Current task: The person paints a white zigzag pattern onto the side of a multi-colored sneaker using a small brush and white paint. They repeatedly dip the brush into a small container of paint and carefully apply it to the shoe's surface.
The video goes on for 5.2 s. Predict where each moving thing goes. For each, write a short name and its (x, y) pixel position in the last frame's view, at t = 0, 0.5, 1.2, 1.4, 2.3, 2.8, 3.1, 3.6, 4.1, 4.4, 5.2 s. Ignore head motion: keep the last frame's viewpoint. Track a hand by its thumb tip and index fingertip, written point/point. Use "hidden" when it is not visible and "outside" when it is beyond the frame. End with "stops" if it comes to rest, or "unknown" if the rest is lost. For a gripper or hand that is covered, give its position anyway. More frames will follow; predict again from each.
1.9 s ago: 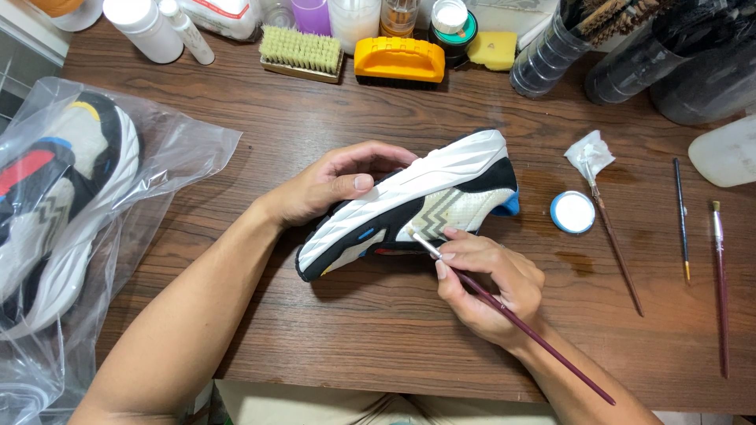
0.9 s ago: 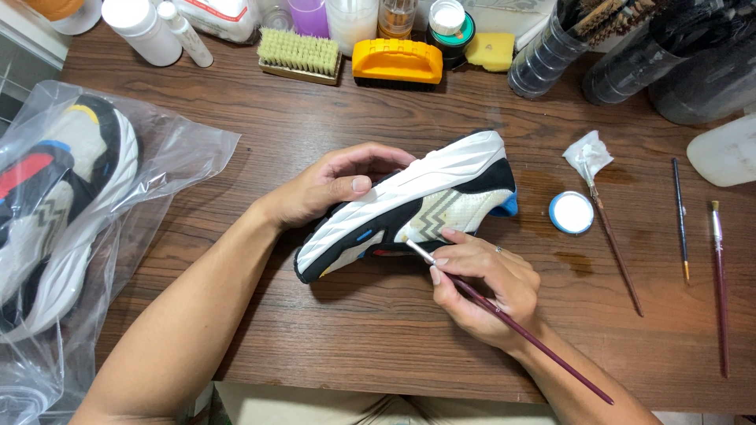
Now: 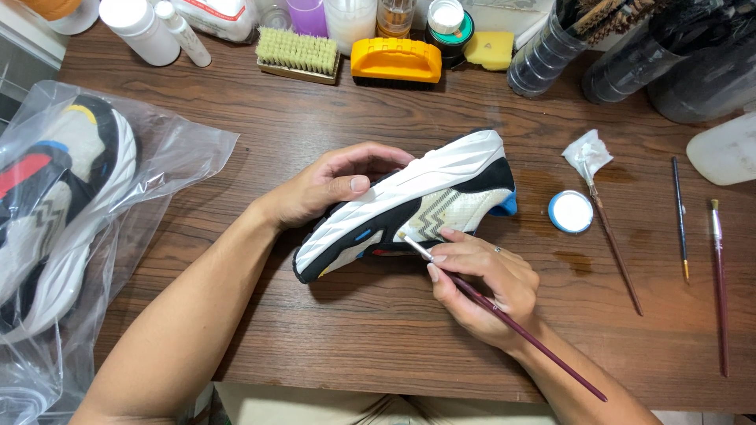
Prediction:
maroon-handled paintbrush: (502, 315) (505, 314) (504, 312) (503, 316) (502, 317) (503, 317) (506, 313) (503, 314) (505, 320) (505, 320) (562, 331)
right hand: (430, 266)/(437, 264) (435, 260)/(440, 259) (437, 258)/(444, 259) (429, 268)/(437, 266) (429, 266)/(438, 266) (428, 269)/(435, 270) (437, 258)/(444, 256) (431, 261)/(439, 261) (429, 271)/(434, 272) (427, 272)/(434, 272) (498, 276)/(516, 256)

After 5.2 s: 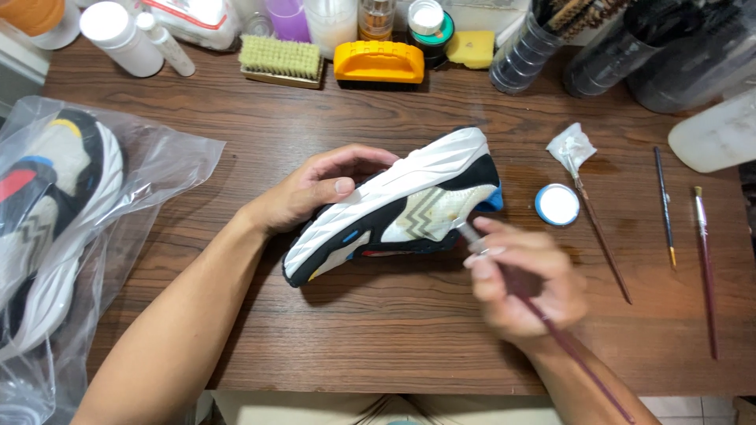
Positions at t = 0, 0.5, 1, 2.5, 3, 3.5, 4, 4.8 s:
maroon-handled paintbrush: (546, 322) (690, 272) (664, 254) (532, 313) (500, 311) (500, 311) (493, 309) (492, 309)
right hand: (482, 272)/(498, 251) (609, 222)/(617, 223) (588, 218)/(593, 218) (454, 258)/(469, 261) (430, 260)/(444, 260) (430, 257)/(443, 258) (427, 257)/(439, 258) (425, 258)/(436, 257)

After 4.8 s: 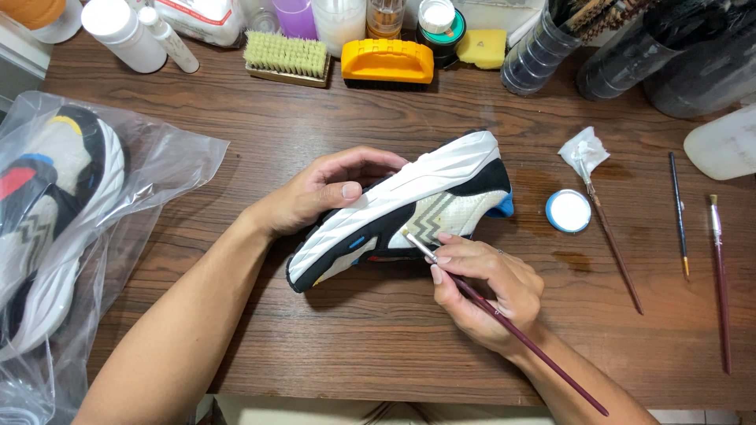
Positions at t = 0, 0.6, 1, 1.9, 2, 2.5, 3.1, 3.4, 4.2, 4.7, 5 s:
multi-colored sneaker: (400, 210) (401, 210) (401, 210) (401, 210) (402, 210) (401, 210) (402, 210) (402, 210) (405, 221) (398, 217) (390, 191)
maroon-handled paintbrush: (503, 321) (509, 329) (503, 326) (505, 331) (504, 331) (507, 331) (507, 333) (506, 334) (705, 291) (688, 276) (683, 275)
left hand: (358, 191)/(403, 166) (359, 190)/(404, 165) (359, 191)/(404, 165) (359, 193)/(405, 165) (359, 192)/(405, 166) (359, 191)/(404, 166) (359, 192)/(403, 165) (361, 193)/(404, 165) (388, 179)/(413, 165) (370, 185)/(406, 153) (346, 190)/(378, 139)
right hand: (433, 266)/(446, 265) (435, 271)/(444, 268) (430, 271)/(439, 270) (437, 270)/(445, 271) (435, 267)/(443, 273) (437, 270)/(447, 272) (441, 276)/(450, 279) (438, 274)/(448, 279) (624, 242)/(629, 242) (612, 232)/(614, 233) (608, 232)/(610, 233)

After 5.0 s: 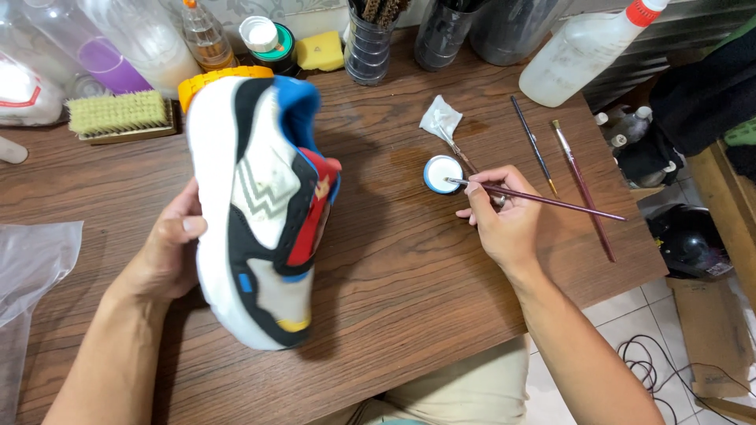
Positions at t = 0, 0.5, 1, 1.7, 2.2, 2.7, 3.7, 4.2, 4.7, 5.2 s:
multi-colored sneaker: (262, 213) (261, 193) (263, 200) (275, 210) stops
maroon-handled paintbrush: (534, 198) (537, 200) (453, 236) (400, 284) (397, 282) (400, 275) (399, 280) stops
left hand: (205, 229)/(237, 167) (249, 251)/(256, 184) (251, 250)/(266, 195) (244, 255)/(266, 194) stops
right hand: (471, 182)/(473, 183) (472, 182)/(474, 176) (389, 214)/(409, 205) (341, 265)/(357, 256) (339, 262)/(351, 256) (340, 256)/(356, 255) (337, 263)/(351, 256) stops

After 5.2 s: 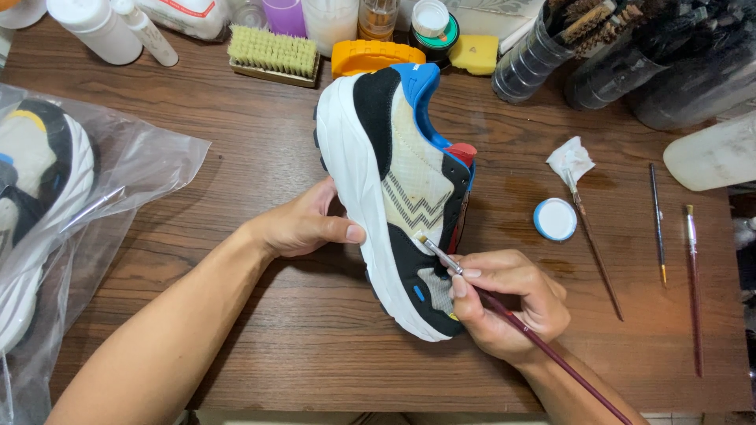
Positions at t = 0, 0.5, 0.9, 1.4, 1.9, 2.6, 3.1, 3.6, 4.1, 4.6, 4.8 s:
multi-colored sneaker: (397, 201) (397, 201) (397, 201) (397, 201) (398, 201) (398, 201) (396, 200) (391, 178) (390, 178) (394, 180) (392, 185)
maroon-handled paintbrush: (523, 329) (527, 328) (530, 326) (531, 323) (532, 319) (532, 320) (553, 322) (687, 294) (661, 279) (700, 322) (635, 344)
left hand: (359, 237)/(387, 179) (360, 237)/(387, 184) (360, 237)/(389, 183) (360, 237)/(388, 181) (360, 237)/(388, 181) (360, 237)/(388, 181) (359, 238)/(388, 181) (370, 233)/(386, 162) (371, 233)/(391, 163) (369, 228)/(386, 167) (370, 235)/(390, 184)
right hand: (456, 285)/(473, 280) (460, 281)/(476, 280) (461, 278)/(476, 279) (462, 278)/(477, 279) (464, 275)/(479, 276) (462, 274)/(479, 278) (497, 283)/(520, 285) (607, 243)/(612, 240) (588, 242)/(590, 236) (636, 253)/(655, 265) (581, 297)/(593, 291)

